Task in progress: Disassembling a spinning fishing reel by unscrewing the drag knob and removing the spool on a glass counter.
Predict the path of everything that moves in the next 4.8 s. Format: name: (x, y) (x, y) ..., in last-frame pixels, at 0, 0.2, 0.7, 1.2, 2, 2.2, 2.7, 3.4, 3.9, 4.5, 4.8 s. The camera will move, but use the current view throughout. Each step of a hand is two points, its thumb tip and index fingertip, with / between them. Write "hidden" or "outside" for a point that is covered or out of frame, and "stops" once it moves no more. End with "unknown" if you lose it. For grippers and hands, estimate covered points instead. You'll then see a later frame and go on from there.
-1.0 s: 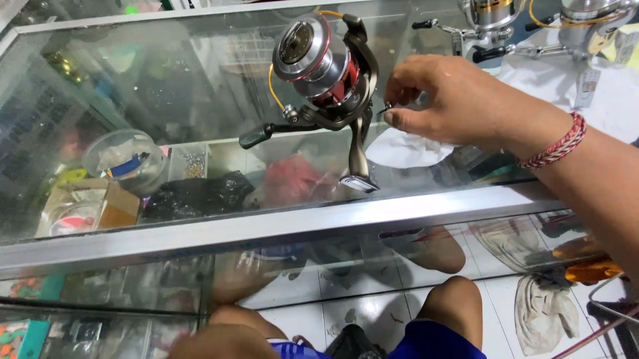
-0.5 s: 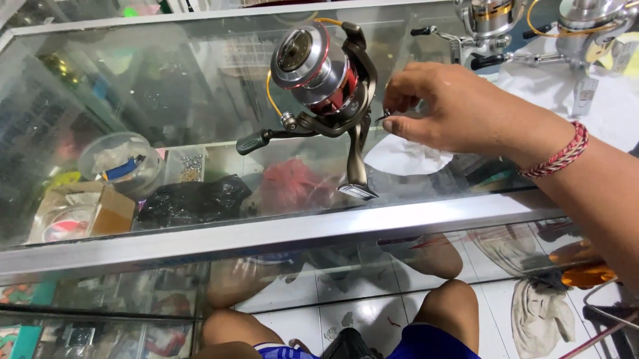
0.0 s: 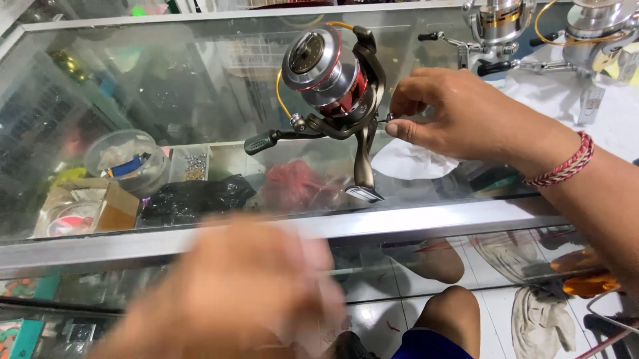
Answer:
red and silver spinning reel: (335, 95) (335, 95) (338, 91) (334, 94) (354, 44) (382, 26) (329, 75) (295, 94) (312, 111) (319, 127) (312, 133)
reel crank handle with dark grip: (277, 138) (277, 138) hidden hidden (288, 102) (272, 111) (263, 110) hidden hidden hidden hidden
crumpled white tissue: (413, 160) (413, 160) (419, 162) (448, 146) (475, 162) (483, 167) stops
left hand: (325, 307)/(320, 326) (281, 136)/(282, 83) (338, 115)/(353, 16) (315, 146)/(306, 8) (281, 97)/outside (265, 100)/outside (257, 104)/(251, 81) (319, 130)/(326, 67) (299, 145)/(308, 111) (308, 157)/(322, 116) (309, 161)/(321, 119)
right hand: (390, 131)/(396, 119) (390, 134)/(394, 118) (403, 146)/(407, 137) (418, 157)/(399, 131) (377, 162)/(369, 150) (389, 140)/(385, 130) (375, 185)/(363, 175) (410, 136)/(414, 116) (424, 103)/(425, 94) (386, 113)/(412, 145) (396, 109)/(398, 114)

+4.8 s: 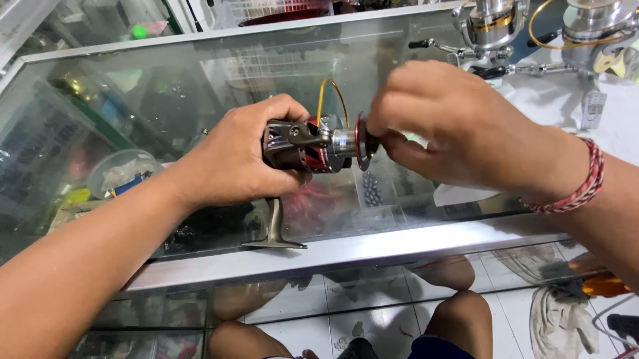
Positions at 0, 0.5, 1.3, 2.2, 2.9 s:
right hand: (379, 128)/(381, 133) (363, 158)/(349, 132) (379, 133)/(343, 133) (379, 147)/(341, 136) (375, 151)/(341, 136)

